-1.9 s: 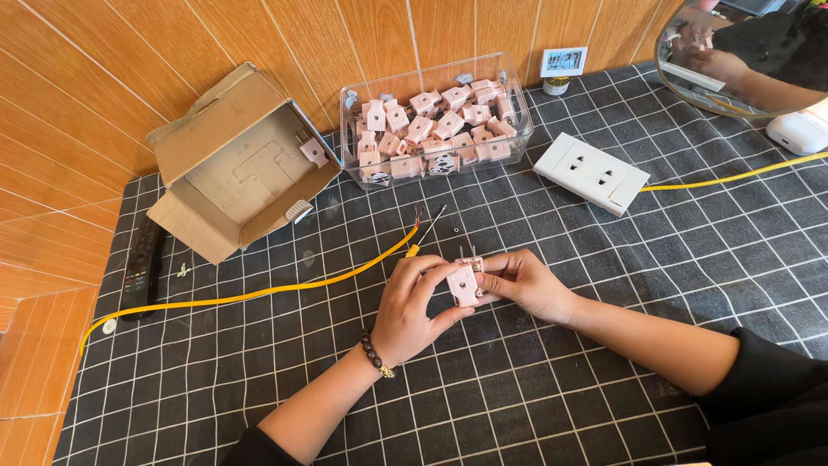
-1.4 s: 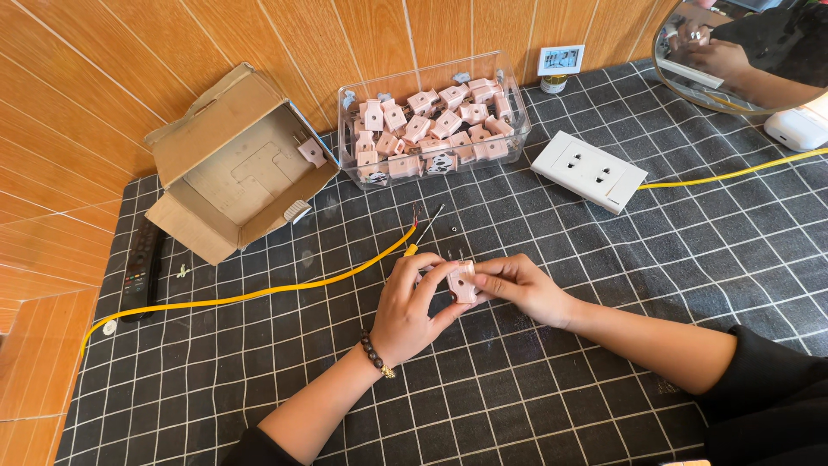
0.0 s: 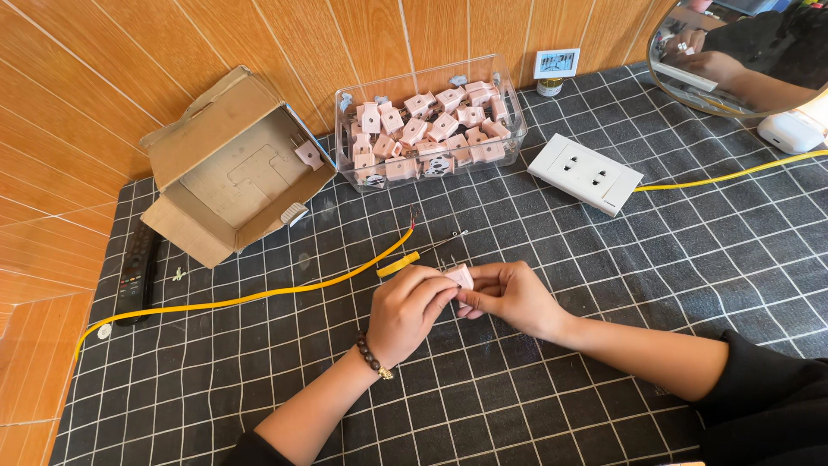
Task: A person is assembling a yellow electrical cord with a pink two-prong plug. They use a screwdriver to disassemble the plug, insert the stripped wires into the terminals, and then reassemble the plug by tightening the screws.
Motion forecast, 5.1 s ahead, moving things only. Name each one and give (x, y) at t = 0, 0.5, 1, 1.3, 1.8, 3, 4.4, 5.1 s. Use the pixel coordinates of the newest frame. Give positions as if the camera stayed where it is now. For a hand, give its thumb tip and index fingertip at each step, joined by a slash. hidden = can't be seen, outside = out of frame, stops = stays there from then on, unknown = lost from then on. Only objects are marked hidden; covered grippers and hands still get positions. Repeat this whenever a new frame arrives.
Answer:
pink two-prong plug: (458, 277) (456, 279) (435, 272) (438, 275) (444, 280) (464, 301) (492, 219) (489, 219)
left hand: (452, 287)/(453, 288) (454, 288)/(439, 255) (432, 275)/(410, 238) (437, 278)/(415, 241) (439, 282)/(422, 247) (460, 304)/(459, 284) (399, 257)/(408, 242) (433, 280)/(427, 266)
right hand: (453, 301)/(449, 280) (456, 305)/(450, 274) (457, 288)/(449, 233) (459, 286)/(454, 232) (522, 245)/(509, 240) (461, 294)/(457, 304) (486, 238)/(486, 222) (486, 235)/(485, 222)

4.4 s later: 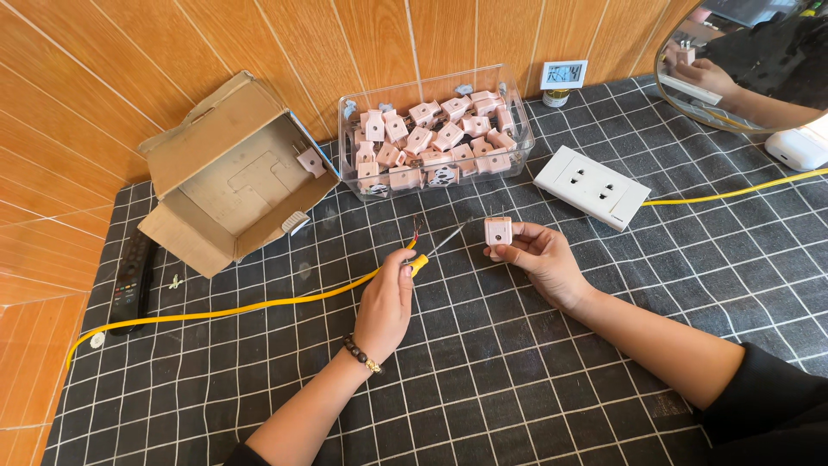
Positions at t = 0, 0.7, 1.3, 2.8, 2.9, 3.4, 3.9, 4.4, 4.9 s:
pink two-prong plug: (498, 232) (496, 231) (492, 236) (486, 244) (486, 242) (484, 236) (481, 245) stops
yellow-handled screwdriver: (423, 259) (439, 285) (438, 283) (439, 287) (443, 284) (431, 291) (436, 290) (437, 297) (442, 298)
left hand: (404, 269)/(413, 254) (439, 295)/(433, 280) (435, 291)/(431, 281) (431, 301)/(446, 284) (429, 300)/(441, 280) (436, 295)/(434, 283) (436, 302)/(445, 289) (449, 306)/(434, 292) (459, 312)/(435, 283)
right hand: (493, 250)/(492, 234) (492, 248)/(491, 234) (487, 255)/(493, 236) (486, 260)/(484, 244) (487, 259)/(485, 242) (484, 252)/(482, 238) (484, 263)/(484, 247) stops

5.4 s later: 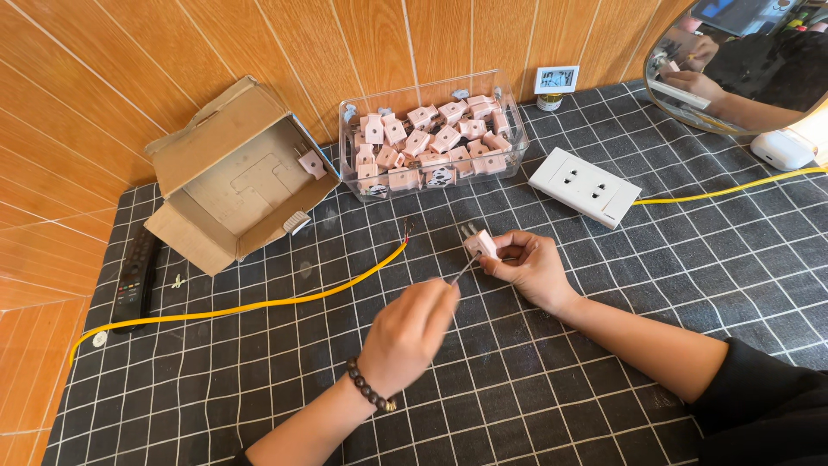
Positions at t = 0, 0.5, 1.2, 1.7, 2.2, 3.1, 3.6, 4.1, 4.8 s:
pink two-prong plug: (480, 246) (484, 243) (495, 242) (505, 245) (497, 251) (494, 250) (503, 242) (510, 243) (511, 247)
yellow-handled screwdriver: (452, 282) (437, 281) (448, 278) (444, 294) (444, 298) (434, 288) (440, 285) (439, 283) (450, 289)
left hand: (454, 304)/(452, 290) (439, 294)/(426, 282) (443, 298)/(450, 281) (444, 308)/(450, 280) (446, 305)/(463, 304) (442, 291)/(440, 270) (442, 297)/(436, 286) (437, 296)/(439, 284) (441, 303)/(446, 291)
right hand: (483, 264)/(488, 248) (484, 259)/(487, 247) (493, 256)/(500, 244) (500, 260)/(509, 249) (492, 274)/(507, 257) (488, 267)/(504, 251) (499, 257)/(509, 244) (504, 256)/(513, 245) (507, 260)/(516, 250)

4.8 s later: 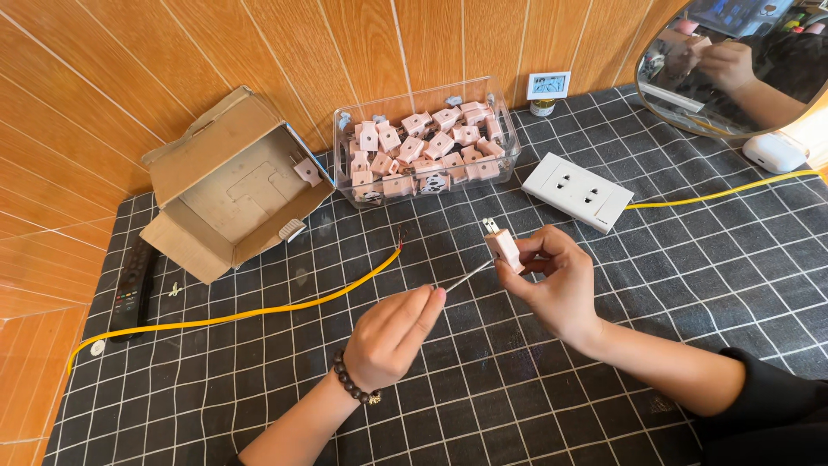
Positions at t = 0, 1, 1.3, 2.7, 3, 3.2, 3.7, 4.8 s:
pink two-prong plug: (505, 250) (485, 244) (451, 305) (292, 181) stops
yellow-handled screwdriver: (444, 293) (434, 285) hidden (424, 291) (424, 291) (424, 291) hidden (422, 294)
pink two-prong plug: hidden hidden hidden hidden hidden hidden (463, 272) (477, 251)
left hand: (435, 306)/(440, 294) (431, 294)/(432, 283) (452, 310)/(447, 293) (369, 130)/(377, 119) (376, 125)/(374, 129) (382, 125)/(382, 126) (463, 300)/(468, 291) (410, 306)/(413, 287)
right hand: (501, 263)/(510, 253) (483, 258)/(496, 243) (461, 309)/(452, 291) (464, 299)/(460, 297) (464, 299)/(456, 296) (471, 284)/(461, 279) (477, 281)/(446, 265) (491, 249)/(466, 239)

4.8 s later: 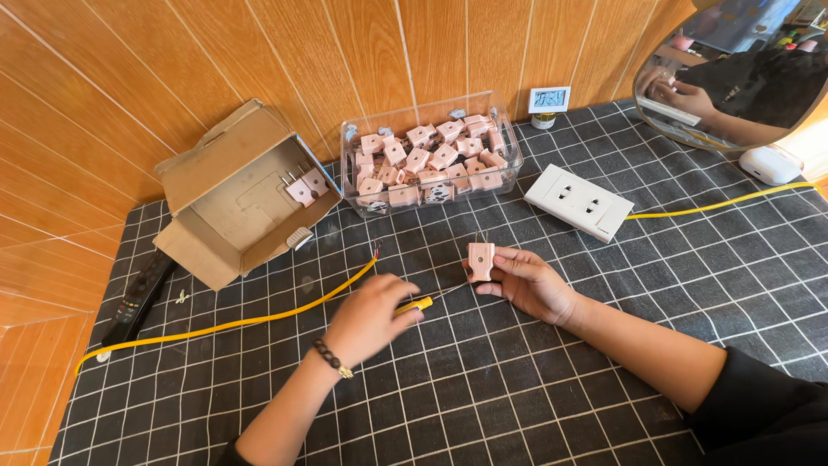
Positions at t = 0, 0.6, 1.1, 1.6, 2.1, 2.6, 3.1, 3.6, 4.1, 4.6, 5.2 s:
yellow-handled screwdriver: (426, 302) (412, 270) (428, 289) (430, 292) (430, 289) (420, 284) (421, 280) stops
pink two-prong plug: (480, 260) (496, 255) (497, 253) (488, 265) (482, 260) (484, 258) stops
left hand: (414, 313)/(417, 295) (408, 280)/(410, 262) (421, 301)/(430, 284) (413, 305)/(437, 294) (420, 303)/(444, 287) (415, 288)/(421, 269) (419, 288)/(422, 263) (417, 283)/(422, 262) (412, 279)/(417, 266) (409, 277)/(419, 273) (415, 281)/(422, 261)
right hand: (494, 257)/(469, 248) (500, 257)/(480, 250) (489, 254)/(475, 242) (500, 254)/(466, 245) (491, 264)/(472, 241) (483, 269)/(474, 238) (489, 261)/(481, 236) stops

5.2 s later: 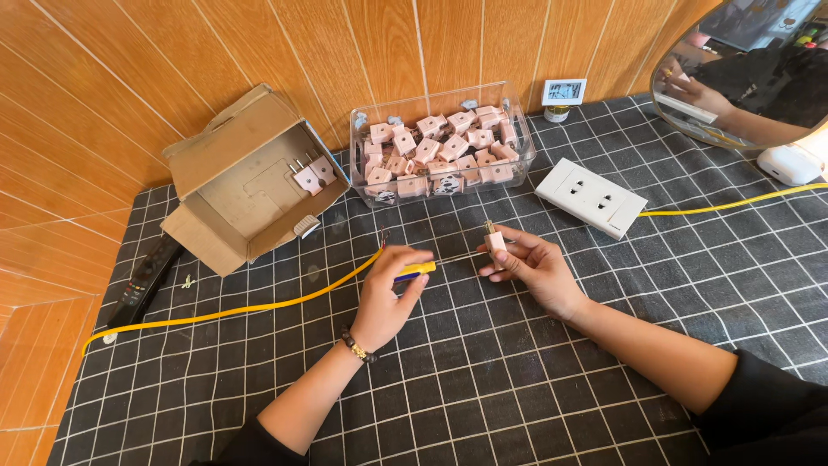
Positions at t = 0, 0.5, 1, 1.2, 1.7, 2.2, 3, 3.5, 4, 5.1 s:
yellow-handled screwdriver: (430, 267) (428, 268) (429, 273) (429, 270) (427, 267) (428, 273) (426, 273) (424, 270) (418, 264) (406, 252)
pink two-prong plug: (495, 246) (493, 247) (493, 247) (495, 245) (493, 247) (493, 245) (533, 223) (546, 238) (546, 238) hidden
left hand: (424, 272)/(431, 252) (417, 266)/(428, 258) (417, 268)/(427, 268) (425, 274)/(434, 257) (418, 266)/(426, 261) (418, 267)/(430, 266) (426, 280)/(429, 269) (424, 275)/(426, 267) (416, 269)/(418, 259) (396, 253)/(412, 253)
right hand: (496, 252)/(489, 225) (492, 255)/(487, 227) (491, 255)/(487, 227) (493, 254)/(488, 226) (490, 256)/(485, 228) (490, 254)/(487, 226) (533, 237)/(536, 206) (489, 277)/(488, 244) (492, 289)/(481, 279) (533, 247)/(538, 238)

